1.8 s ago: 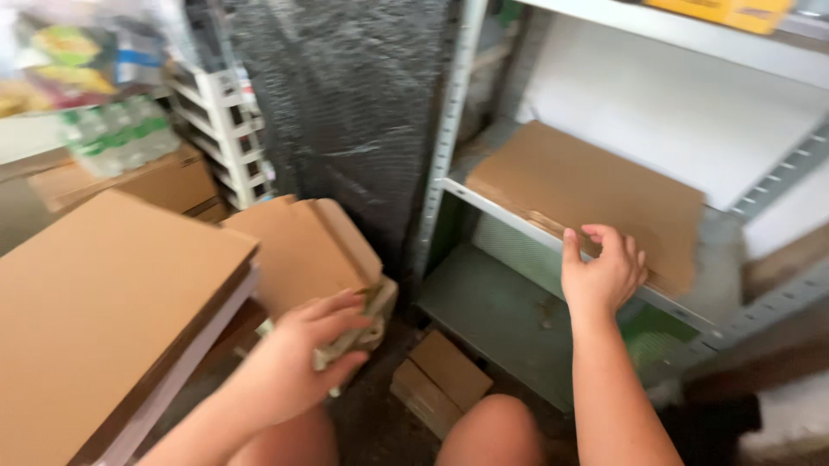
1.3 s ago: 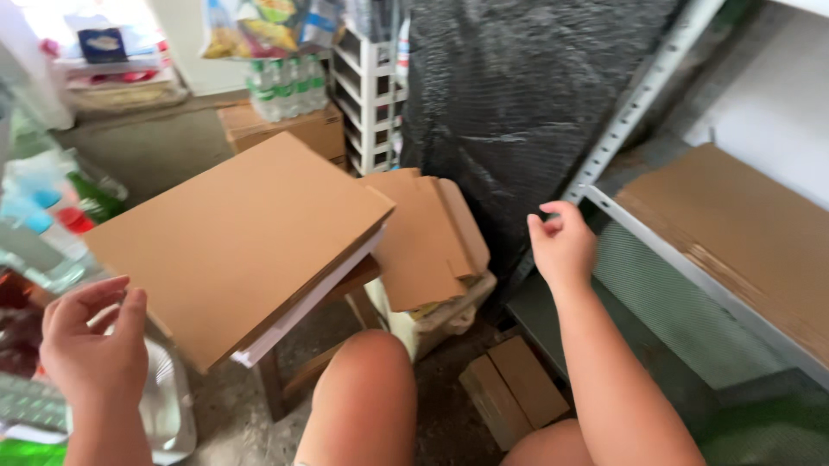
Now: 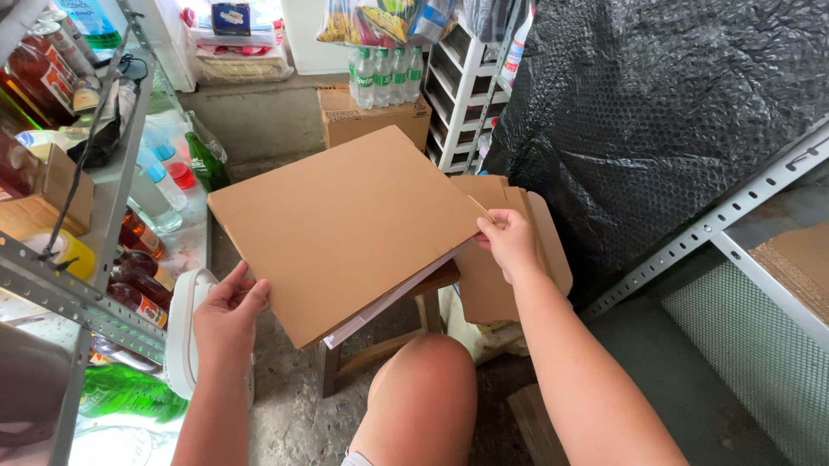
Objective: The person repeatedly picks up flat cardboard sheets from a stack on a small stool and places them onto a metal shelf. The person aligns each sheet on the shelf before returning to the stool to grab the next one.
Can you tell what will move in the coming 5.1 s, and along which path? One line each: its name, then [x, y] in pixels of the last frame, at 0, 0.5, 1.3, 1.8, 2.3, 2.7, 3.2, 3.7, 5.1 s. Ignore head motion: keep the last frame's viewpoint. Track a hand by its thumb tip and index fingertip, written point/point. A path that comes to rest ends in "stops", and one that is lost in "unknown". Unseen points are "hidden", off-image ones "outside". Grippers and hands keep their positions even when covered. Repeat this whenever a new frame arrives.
left hand: [268, 284]/[243, 263] [252, 268]/[228, 246] [275, 283]/[236, 250] [275, 283]/[237, 251] stops
right hand: [479, 218]/[491, 213] [469, 236]/[478, 223] stops

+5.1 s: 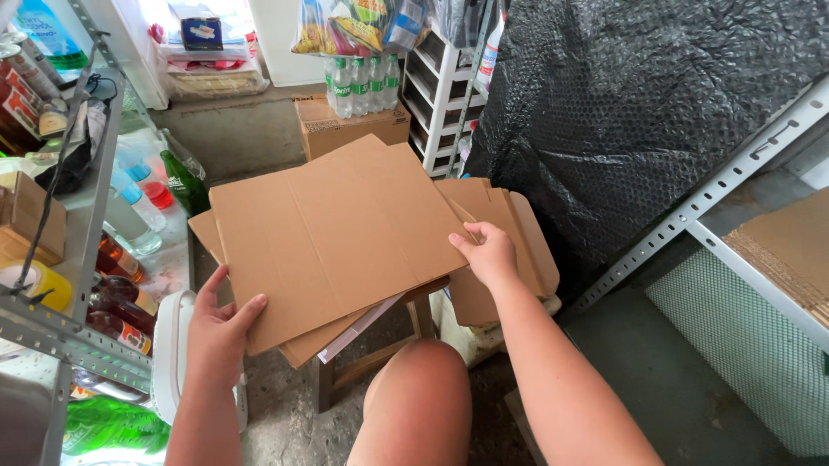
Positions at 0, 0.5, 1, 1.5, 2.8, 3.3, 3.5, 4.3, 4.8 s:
flat brown cardboard sheet: [338, 241] [344, 237] [351, 238] [399, 239] [683, 310] outside outside outside outside
left hand: [260, 298]/[226, 269] [252, 295]/[230, 272] [252, 295]/[233, 269] [292, 290]/[271, 263] [524, 306]/[520, 256] [670, 304]/[665, 272] [730, 297]/[721, 266] [776, 225]/[761, 211] [780, 231]/[780, 210]
right hand: [452, 237]/[462, 229] [467, 229]/[469, 226] [480, 236]/[478, 232] [534, 253]/[529, 245] outside outside outside outside outside

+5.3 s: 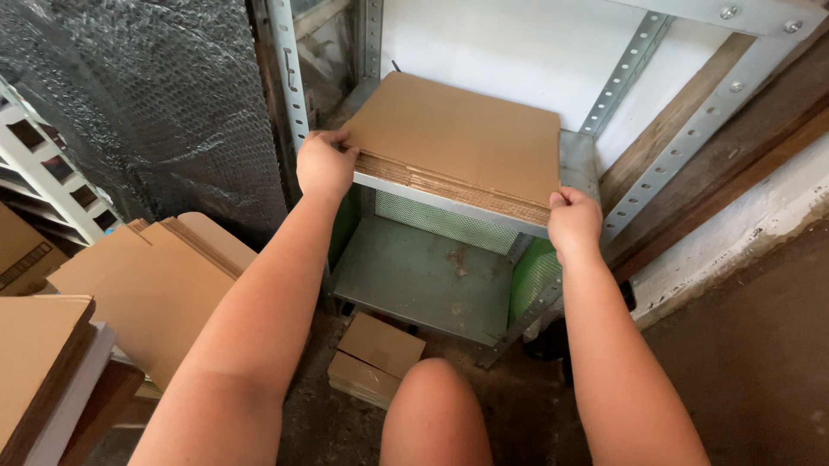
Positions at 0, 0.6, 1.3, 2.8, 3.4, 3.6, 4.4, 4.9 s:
left hand: [355, 152]/[344, 139] [356, 158]/[345, 146] [359, 163]/[348, 152] [343, 192]/[355, 159] [343, 190]/[354, 159] [341, 191]/[354, 158] [341, 198]/[354, 157] [345, 201]/[354, 156]
right hand: [551, 196]/[554, 192] [555, 198]/[561, 194] [551, 201]/[553, 187] [526, 231]/[538, 203] stops

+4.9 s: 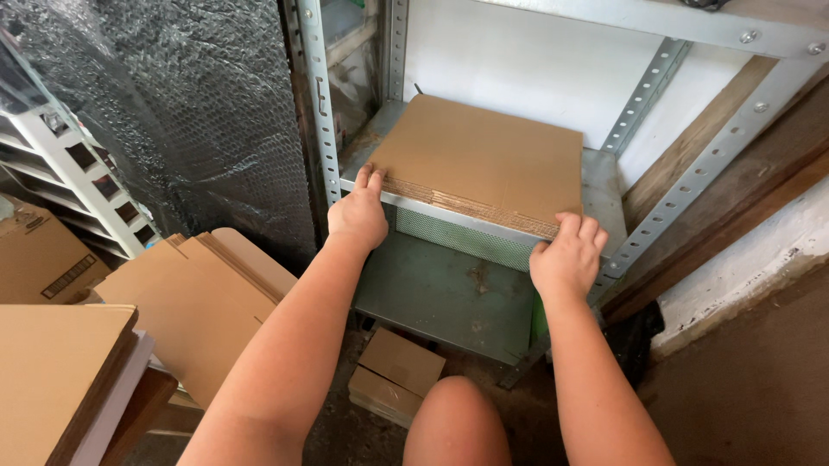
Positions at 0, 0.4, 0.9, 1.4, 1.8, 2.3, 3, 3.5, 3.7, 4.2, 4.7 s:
flat brown cardboard sheet: [482, 155] [482, 156] [482, 157] [484, 157] [486, 160] [338, 199] stops
flat brown cardboard sheet: [52, 375] [52, 375] [52, 375] [52, 375] [52, 375] [52, 375] [52, 375] outside outside outside outside
left hand: [371, 218]/[380, 175] [371, 220]/[382, 177] [370, 220]/[381, 177] [371, 222]/[381, 177] [369, 216]/[379, 172] [335, 346]/[337, 316] outside outside outside outside outside
right hand: [549, 248]/[561, 221] [548, 248]/[560, 221] [548, 249]/[561, 222] [547, 250]/[561, 222] [551, 248]/[562, 222] [467, 244]/[463, 229] [191, 297]/[177, 285] [107, 324]/[112, 298] [93, 329]/[103, 305] [115, 328]/[121, 327] [120, 336]/[133, 327]

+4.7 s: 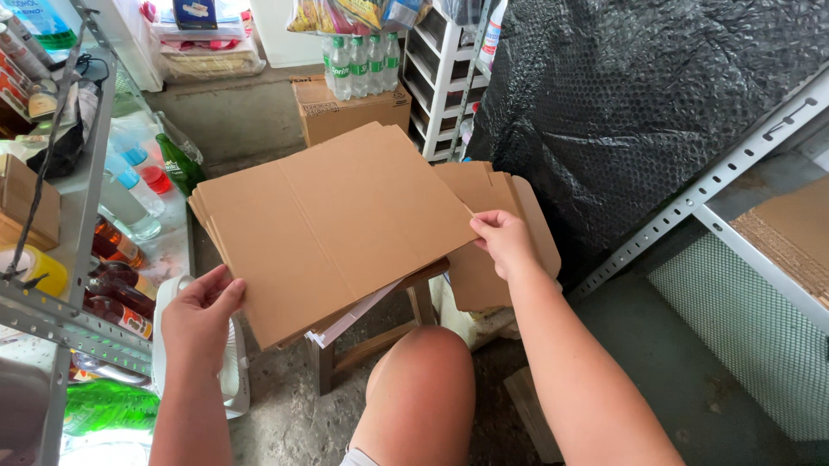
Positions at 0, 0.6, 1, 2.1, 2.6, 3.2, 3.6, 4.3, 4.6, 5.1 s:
flat brown cardboard sheet: [334, 229] [330, 228] [336, 212] stops
left hand: [242, 282]/[222, 268] [231, 277]/[212, 263] [230, 264]/[221, 234] [261, 273]/[225, 249] stops

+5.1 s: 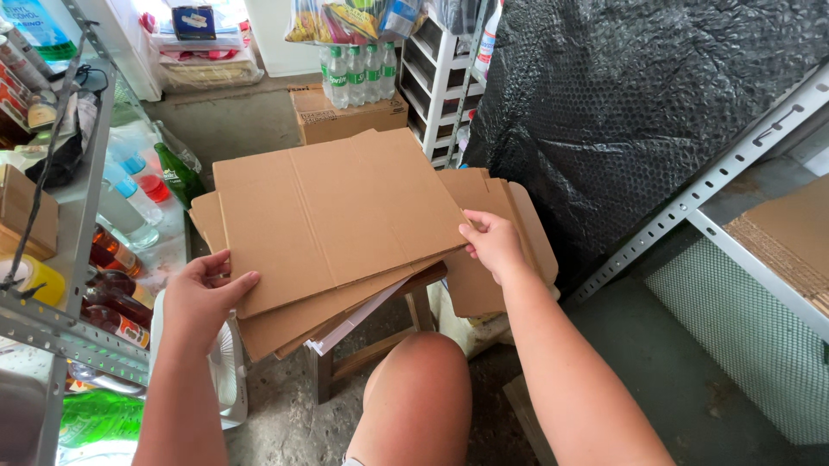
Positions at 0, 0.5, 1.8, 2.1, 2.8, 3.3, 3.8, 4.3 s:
flat brown cardboard sheet: [338, 216] [339, 215] [667, 298] [820, 350] outside outside outside outside
left hand: [261, 279]/[224, 257] [239, 267]/[222, 248] [493, 285]/[497, 259] [604, 319]/[616, 274] [766, 274]/[752, 247] [805, 231]/[797, 198] [789, 231]/[778, 207] [771, 234]/[765, 218]
right hand: [461, 226]/[468, 213] [467, 224]/[471, 218] outside outside outside outside outside outside

